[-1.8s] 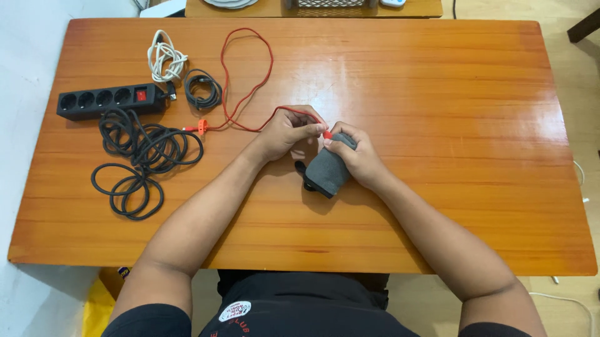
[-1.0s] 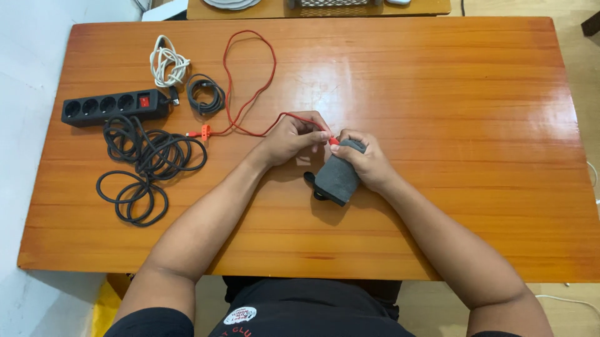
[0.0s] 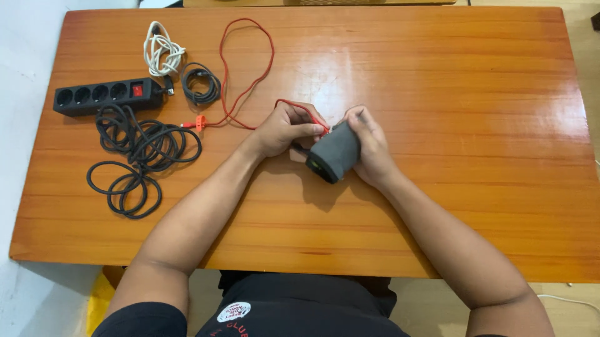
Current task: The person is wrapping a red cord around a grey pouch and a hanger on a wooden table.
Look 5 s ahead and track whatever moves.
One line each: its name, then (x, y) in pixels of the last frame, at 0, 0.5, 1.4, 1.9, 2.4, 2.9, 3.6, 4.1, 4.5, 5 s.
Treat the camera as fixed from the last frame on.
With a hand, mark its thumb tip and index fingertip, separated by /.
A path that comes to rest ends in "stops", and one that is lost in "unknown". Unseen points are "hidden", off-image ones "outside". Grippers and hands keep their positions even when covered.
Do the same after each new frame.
grey cloth pouch with black trim: (335, 153) (325, 160) (347, 175) (345, 161) (331, 159) (339, 166) (339, 173) (331, 165) stops
left hand: (321, 130)/(325, 130) (324, 124)/(317, 119) (329, 135)/(322, 137) (323, 127)/(319, 130) (327, 123)/(318, 125) (330, 128)/(323, 132) (313, 107)/(308, 111) (324, 121)/(317, 125) (319, 112)/(313, 119) (319, 111)/(313, 117)
right hand: (352, 115)/(347, 121) (327, 136)/(331, 135) (343, 147)/(350, 151) (351, 129)/(339, 129) (334, 129)/(328, 128) (332, 140)/(325, 141) (331, 151)/(327, 149) (322, 143)/(320, 136) (323, 143)/(323, 146) (328, 137)/(327, 137)

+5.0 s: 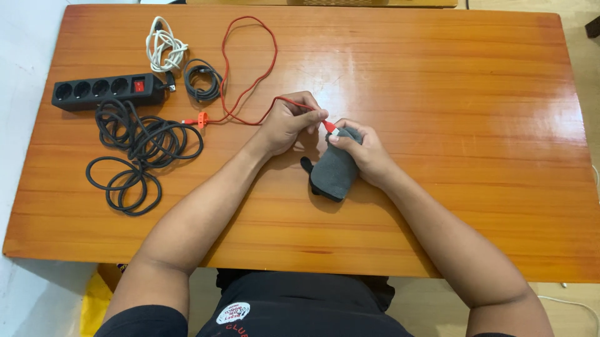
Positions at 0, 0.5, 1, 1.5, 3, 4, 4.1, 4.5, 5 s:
grey cloth pouch with black trim: (336, 168) (336, 168) (343, 160) (338, 170) (344, 161) (341, 161) (343, 158) (336, 160) (332, 155)
left hand: (323, 112)/(317, 118) (332, 128)/(333, 127) (332, 129)/(331, 128) (325, 113)/(327, 117) (329, 124)/(332, 124) (327, 123)/(331, 125) (328, 123)/(334, 123) (331, 131)/(336, 129) (329, 123)/(336, 120)
right hand: (332, 137)/(330, 138) (336, 135)/(335, 143) (352, 132)/(342, 123) (335, 142)/(336, 146) (352, 127)/(345, 133) (345, 131)/(342, 126) (349, 129)/(344, 122) (342, 136)/(339, 123) (338, 129)/(326, 130)

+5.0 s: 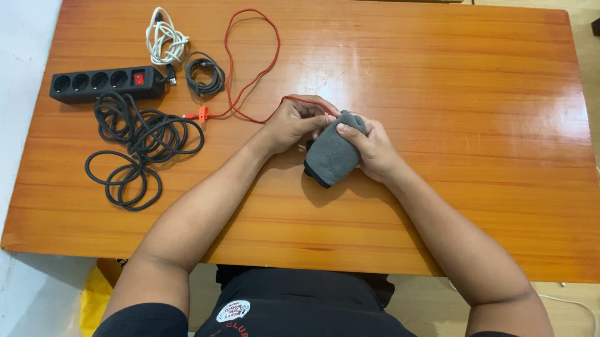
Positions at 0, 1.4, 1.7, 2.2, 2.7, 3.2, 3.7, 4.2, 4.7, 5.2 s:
grey cloth pouch with black trim: (334, 152) (340, 153) (332, 154) (334, 152) (337, 143) (327, 151) (328, 152) (338, 139) (331, 142) (330, 154)
left hand: (331, 119)/(338, 116) (334, 120)/(341, 120) (332, 120)/(340, 118) (321, 96)/(333, 107) (335, 116)/(342, 114) (332, 116)/(332, 114) (318, 92)/(327, 106) (327, 100)/(330, 102) (334, 114)/(333, 113) (339, 118)/(343, 113)
right hand: (340, 125)/(328, 126) (345, 124)/(341, 119) (333, 131)/(327, 128) (339, 129)/(339, 131) (348, 117)/(357, 109) (322, 140)/(327, 124) (327, 136)/(329, 137) (349, 118)/(344, 114) (329, 128)/(339, 109) (327, 137)/(327, 131)

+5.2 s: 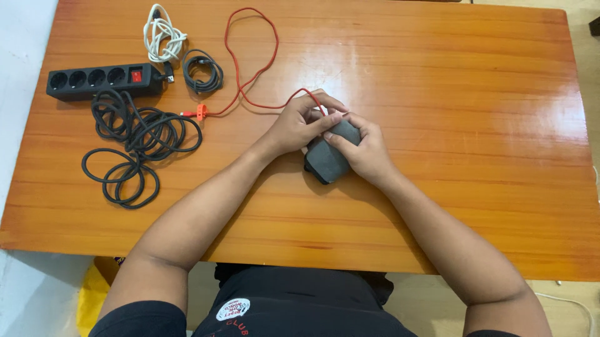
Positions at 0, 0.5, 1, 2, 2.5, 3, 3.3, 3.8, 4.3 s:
red USB cable with orange tie: (259, 72) (258, 71) (260, 71) (261, 70) (270, 64) (272, 63) (276, 61) (292, 61) (291, 63)
grey cloth pouch with black trim: (330, 153) (341, 141) (338, 143) (342, 142) (351, 137) (347, 141) (348, 138) (357, 140) (355, 141)
left hand: (339, 116)/(343, 111) (335, 123)/(334, 119) (333, 123)/(327, 122) (336, 124)/(338, 128) (324, 132)/(316, 139) (331, 132)/(328, 137) (321, 132)/(308, 138) (307, 163)/(298, 166) (334, 128)/(318, 151)
right hand: (327, 135)/(327, 130) (349, 117)/(350, 110) (341, 123)/(339, 119) (351, 117)/(348, 115) (362, 108)/(355, 109) (354, 113)/(351, 113) (360, 109)/(354, 108) (364, 111)/(355, 115) (363, 111)/(356, 113)

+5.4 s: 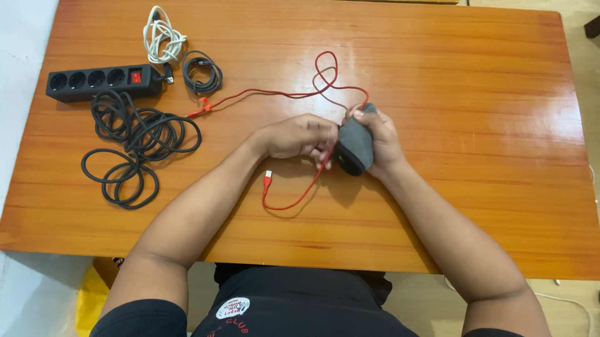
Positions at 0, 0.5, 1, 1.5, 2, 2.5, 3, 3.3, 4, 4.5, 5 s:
red USB cable with orange tie: (330, 86) (356, 95) (342, 148) (338, 152) (328, 164) (326, 173) (319, 186) (318, 202) (329, 215) (330, 216) (309, 211)
grey cloth pouch with black trim: (355, 142) (359, 139) (366, 134) (359, 140) (354, 149) (354, 149) (357, 143) (362, 139) (358, 145) (360, 143) (364, 140)
left hand: (334, 133)/(330, 148) (326, 177)/(329, 182) (329, 176)/(321, 191) (334, 159)/(328, 163) (325, 158)/(327, 158) (335, 155)/(326, 163) (337, 154)/(334, 166) (332, 177)/(328, 185) (338, 154)/(331, 163) (336, 159)/(329, 169) (320, 194)/(306, 192)
right hand: (359, 113)/(352, 116) (362, 109)/(355, 113) (370, 103)/(364, 107) (360, 110)/(356, 113) (353, 120)/(349, 123) (353, 120)/(349, 123) (360, 113)/(354, 117) (368, 106)/(360, 115) (358, 116)/(354, 120) (361, 113)/(356, 116) (364, 107)/(359, 115)

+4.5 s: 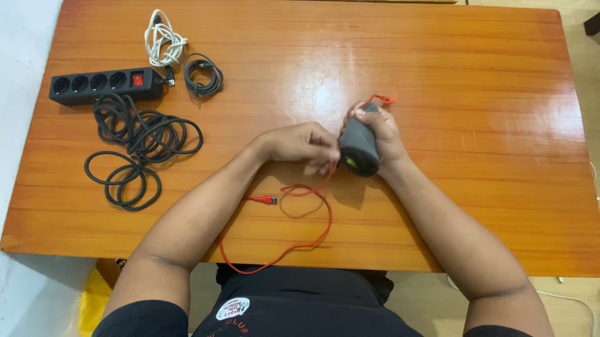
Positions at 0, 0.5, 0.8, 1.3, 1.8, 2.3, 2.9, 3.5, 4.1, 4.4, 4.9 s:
red USB cable with orange tie: (330, 215) (309, 211) (309, 207) (308, 206) (307, 204) stops
grey cloth pouch with black trim: (359, 142) (363, 139) (355, 148) (342, 156) (337, 157) (351, 133) (352, 135) (354, 133) (333, 151) stops
left hand: (335, 159)/(328, 169) (320, 194)/(306, 191) (338, 147)/(333, 155) (327, 111)/(326, 118) (327, 112)/(334, 110) (338, 122)/(338, 129) (339, 130)/(338, 139) (336, 124)/(335, 133) (331, 132)/(321, 137) (328, 130)/(318, 137) (320, 121)/(314, 128)
right hand: (360, 112)/(355, 115) (362, 106)/(358, 114) (353, 118)/(349, 120) (334, 133)/(333, 129) (326, 138)/(330, 130) (375, 101)/(359, 96) (351, 111)/(355, 124) (360, 106)/(362, 108) (338, 122)/(338, 141) (338, 127)/(339, 143) (327, 132)/(339, 145)

